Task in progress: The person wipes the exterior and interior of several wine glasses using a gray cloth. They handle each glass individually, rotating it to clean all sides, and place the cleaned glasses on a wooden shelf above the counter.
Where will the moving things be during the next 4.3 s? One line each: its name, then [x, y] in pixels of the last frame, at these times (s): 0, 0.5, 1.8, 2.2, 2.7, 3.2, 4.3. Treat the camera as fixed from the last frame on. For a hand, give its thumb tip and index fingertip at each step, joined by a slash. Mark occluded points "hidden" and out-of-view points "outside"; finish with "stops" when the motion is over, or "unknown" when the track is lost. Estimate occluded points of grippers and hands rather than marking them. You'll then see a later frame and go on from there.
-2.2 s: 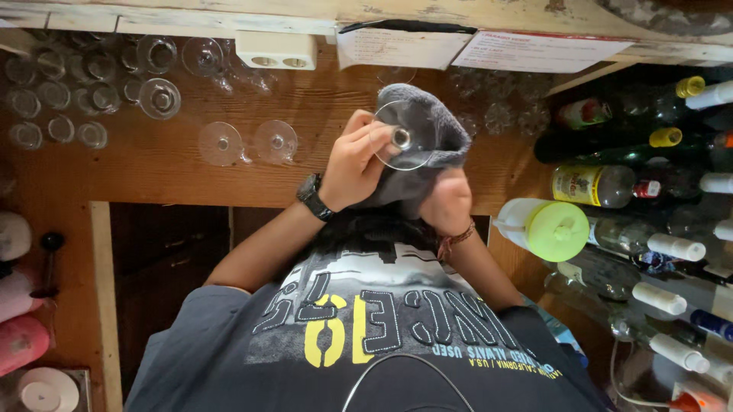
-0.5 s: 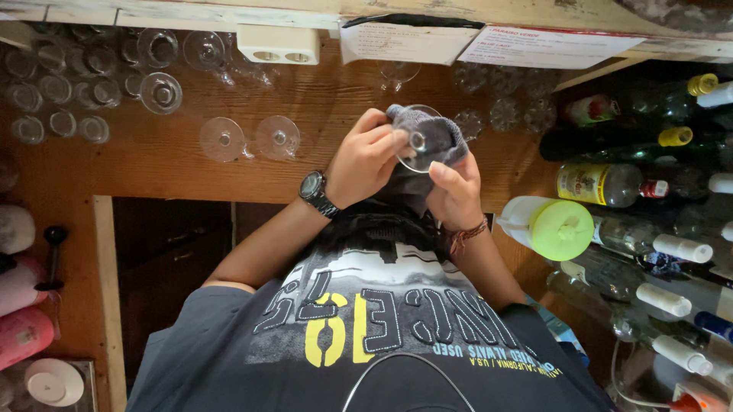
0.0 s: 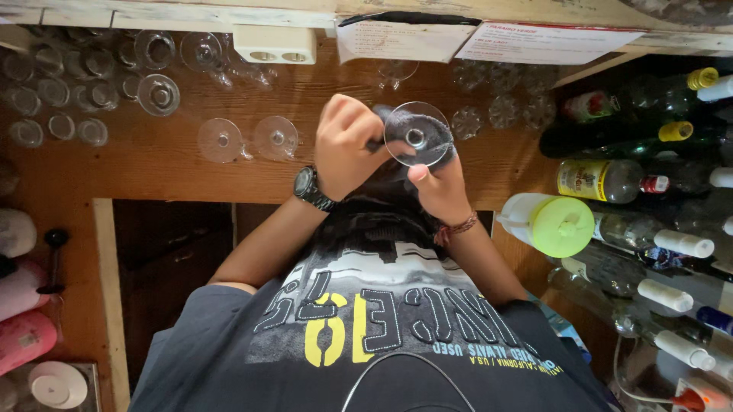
gray cloth: [410, 154] [394, 171] [444, 139] [401, 157] [397, 192] [408, 150] [447, 153]
clear stemmed wine glass: [412, 142] [383, 165] [385, 133] [399, 157] [374, 151] [370, 132] [412, 144]
left hand: [409, 146]/[377, 128] [382, 169]/[412, 138] [358, 113]/[343, 77] [413, 163]/[416, 126] [373, 137]/[376, 108] [337, 107]/[320, 79] [367, 154]/[349, 116]
right hand: [417, 173]/[412, 130] [375, 187]/[372, 172] [385, 172]/[418, 131] [380, 155]/[389, 133] [417, 189]/[377, 160] [445, 138]/[433, 117] [469, 165]/[463, 125]

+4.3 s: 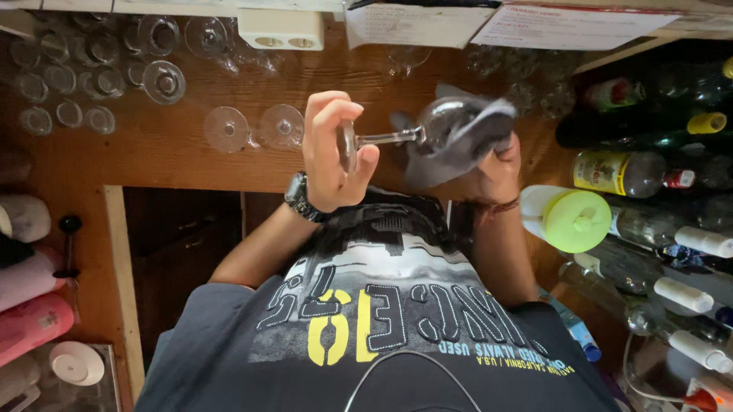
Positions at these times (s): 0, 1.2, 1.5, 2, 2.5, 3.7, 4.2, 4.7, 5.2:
gray cloth: [458, 142] [473, 147] [453, 154] [436, 151] [397, 139] [437, 143] [438, 147] [436, 152] [425, 135]
clear stemmed wine glass: [421, 133] [484, 126] [494, 121] [482, 106] [444, 115] hidden hidden hidden hidden
left hand: [374, 144]/[355, 104] [421, 162]/[398, 129] [428, 174]/[410, 134] [407, 147]/[403, 119] [385, 144]/[385, 104] unknown
right hand: [482, 154]/[476, 112] [489, 143]/[477, 117] [453, 148]/[457, 134] [437, 141]/[445, 130] [399, 153]/[396, 133] [439, 154]/[437, 152] [435, 161]/[449, 153] [441, 154]/[440, 150] [437, 136]/[432, 132]

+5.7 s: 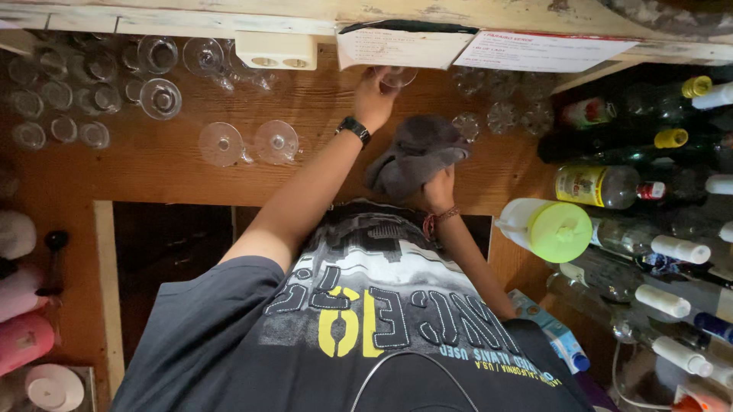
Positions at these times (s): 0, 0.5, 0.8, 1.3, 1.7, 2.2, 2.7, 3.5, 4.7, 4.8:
gray cloth: [417, 154] [414, 151] [414, 155] [408, 171] [413, 173] [407, 172] [404, 183] stops
clear stemmed wine glass: [395, 79] [403, 94] [396, 158] [407, 149] [407, 137] [395, 142] [375, 145] [371, 165] [362, 163] [362, 166]
left hand: [397, 81]/[392, 64] [400, 95]/[404, 79] [396, 166]/[406, 148] [392, 154]/[403, 139] [391, 144]/[387, 125] [379, 138]/[374, 122] [352, 127]/[362, 125] [366, 148]/[368, 147] [356, 147]/[358, 146] [353, 147]/[355, 148]
right hand: [433, 156]/[430, 149] [432, 154]/[430, 148] [414, 159]/[417, 150] [386, 185]/[396, 162] [379, 182]/[387, 150] [364, 176]/[379, 143] [383, 200]/[393, 152] [345, 209]/[363, 172] [349, 191]/[365, 157] [354, 192]/[368, 151]

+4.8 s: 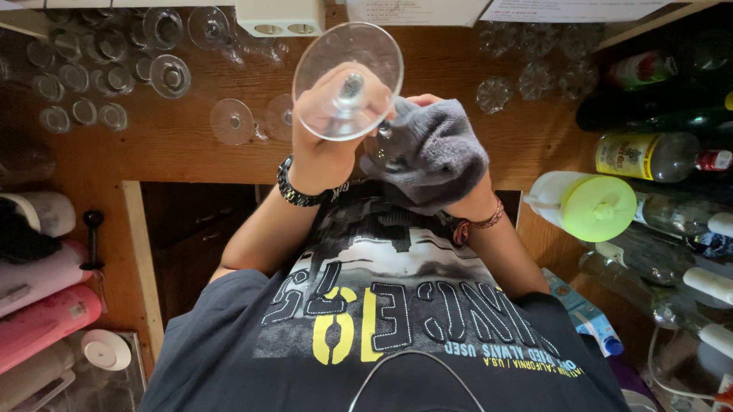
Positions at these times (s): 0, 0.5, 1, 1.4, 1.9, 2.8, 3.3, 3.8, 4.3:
gray cloth: [433, 153] [437, 143] [441, 145] [440, 153] [424, 165] [197, 401] [333, 277] [378, 250] [378, 227]
clear stemmed wine glass: [373, 119] [372, 115] [377, 119] [383, 124] [388, 128] outside [316, 257] [376, 222] [369, 202]
left hand: [375, 112]/[377, 114] [371, 112]/[378, 97] [382, 118]/[386, 115] [393, 130]/[393, 122] [399, 131]/[402, 120] outside [275, 290]/[271, 276] [351, 264]/[355, 249] [341, 246]/[345, 230]
right hand: [378, 164]/[393, 118] [374, 168]/[397, 124] [368, 171]/[387, 131] [386, 172]/[399, 124] [398, 185]/[401, 127] outside [340, 251]/[328, 228] [370, 234]/[366, 208] [397, 222]/[395, 197]

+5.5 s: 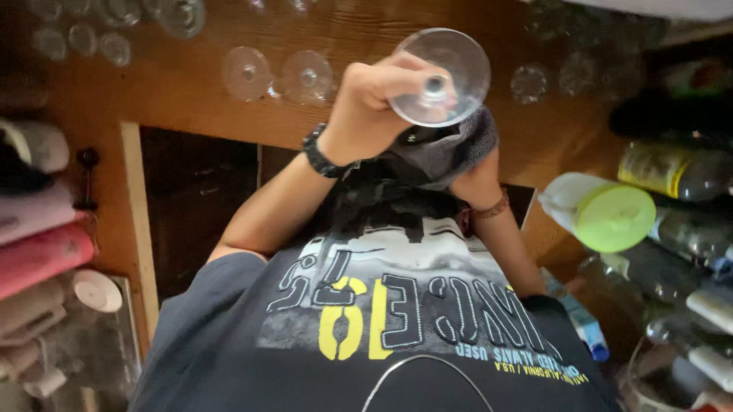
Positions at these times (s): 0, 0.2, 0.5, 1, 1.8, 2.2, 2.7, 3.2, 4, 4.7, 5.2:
gray cloth: [444, 149] [486, 141] [476, 158] [524, 154] [475, 155] [511, 146] [570, 173] [571, 180] [572, 178] [545, 165] [599, 178]
clear stemmed wine glass: [421, 110] [437, 104] [460, 117] [462, 119] [423, 158] [491, 116] [547, 141] [561, 143] [550, 142] [536, 129] [557, 115]
left hand: [437, 116]/[443, 96] [447, 110]/[452, 85] [479, 126]/[485, 103] [478, 126]/[487, 112] [431, 148]/[438, 149] [477, 128]/[496, 132] [526, 147]/[543, 153] [550, 142]/[550, 148] [548, 144]/[572, 143] [534, 127]/[568, 124] [538, 118]/[571, 111]
right hand: [434, 153]/[459, 111] [471, 148]/[502, 121] [457, 163]/[485, 129] [467, 160]/[517, 126] [487, 155]/[492, 125] [513, 137]/[518, 119] [573, 167]/[588, 153] [576, 179]/[591, 156] [562, 158]/[571, 150] [510, 161]/[541, 145] [554, 150]/[587, 146]

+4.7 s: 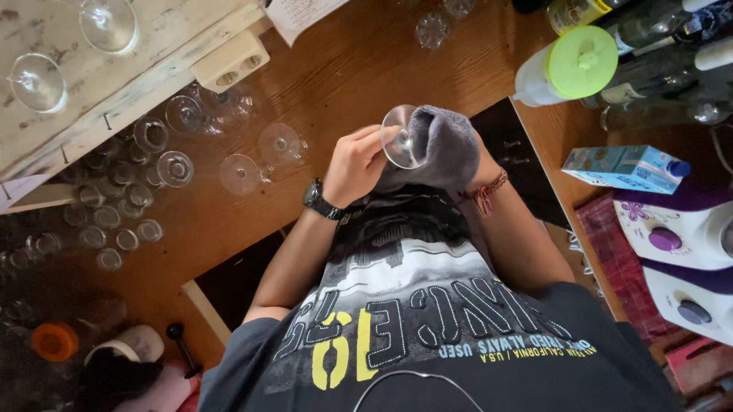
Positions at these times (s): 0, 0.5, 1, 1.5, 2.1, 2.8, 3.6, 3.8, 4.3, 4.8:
gray cloth: [438, 149] [458, 144] [432, 156] [434, 152] [437, 146] [436, 142] [430, 140] [423, 147] [437, 122] [428, 116]
clear stemmed wine glass: [394, 142] [382, 134] [380, 143] [373, 146] [379, 155] [373, 156] [366, 159] [367, 160] [375, 165] [377, 170]
left hand: [384, 149]/[399, 128] [378, 143]/[388, 122] [378, 149]/[385, 130] [375, 148]/[381, 131] [380, 161]/[386, 145] [375, 161]/[382, 145] [371, 160]/[373, 145] [373, 161]/[374, 146] [378, 170]/[381, 154] [384, 174]/[387, 159]
right hand: [409, 172]/[420, 137] [404, 159]/[424, 133] [396, 158]/[396, 129] [430, 126]/[413, 126] [427, 118]/[410, 122] [396, 143]/[397, 122] [389, 161]/[391, 146] [394, 142]/[396, 134] [427, 108]/[419, 104] [418, 103]/[411, 117]

